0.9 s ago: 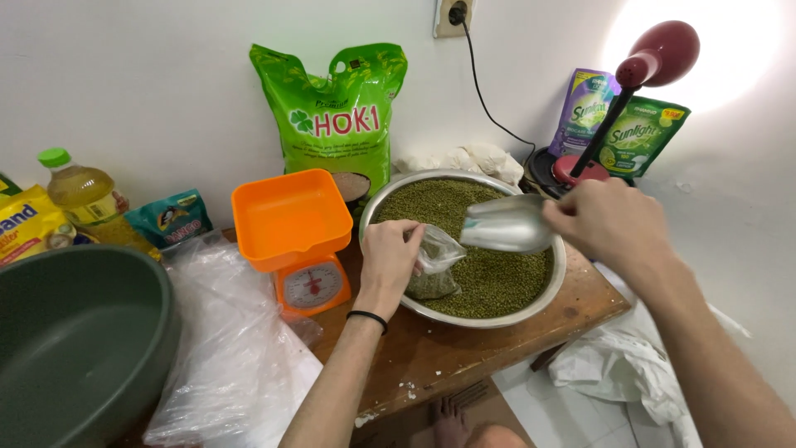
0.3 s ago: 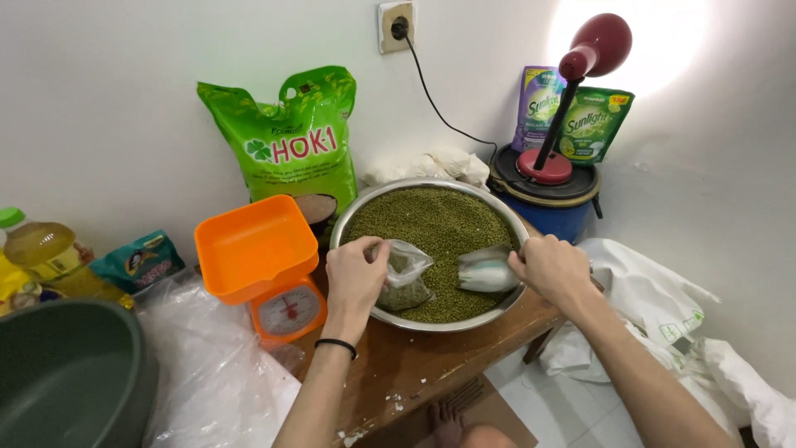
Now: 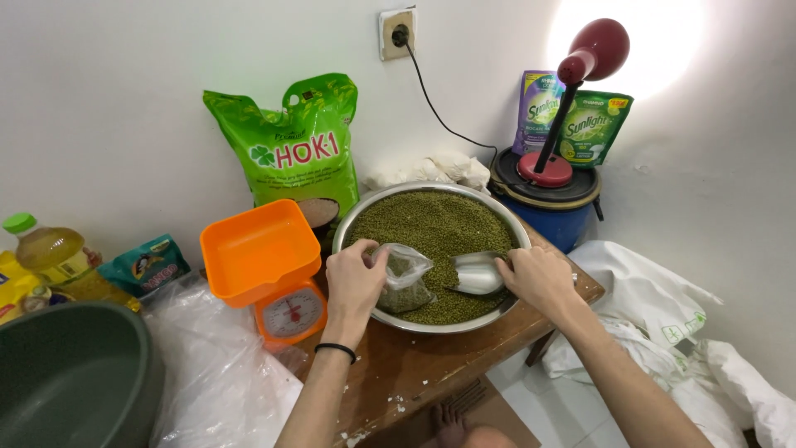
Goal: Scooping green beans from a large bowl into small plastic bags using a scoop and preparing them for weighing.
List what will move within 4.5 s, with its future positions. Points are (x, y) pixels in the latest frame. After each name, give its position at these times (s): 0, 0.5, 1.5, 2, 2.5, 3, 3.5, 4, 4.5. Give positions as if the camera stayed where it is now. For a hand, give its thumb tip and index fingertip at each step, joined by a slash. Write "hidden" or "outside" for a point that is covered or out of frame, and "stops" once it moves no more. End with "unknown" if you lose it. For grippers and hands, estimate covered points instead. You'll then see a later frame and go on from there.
small clear plastic bag of green beans: (404, 279) (404, 280) (394, 241) (275, 217) (257, 250) stops
left hand: (383, 251)/(376, 247) (385, 252)/(378, 250) (357, 213)/(361, 210) (217, 184)/(229, 183) (210, 226)/(215, 223) (227, 234)/(222, 222) (210, 274)/(193, 256) (183, 287)/(171, 266) (196, 269)/(187, 255)
right hand: (496, 263)/(511, 275) (437, 255)/(435, 253) (412, 213)/(410, 215) (291, 178)/(287, 181) (276, 215)/(273, 216) (273, 227)/(289, 222) (313, 233)/(338, 235) (326, 238)/(349, 234) (321, 240)/(331, 229)

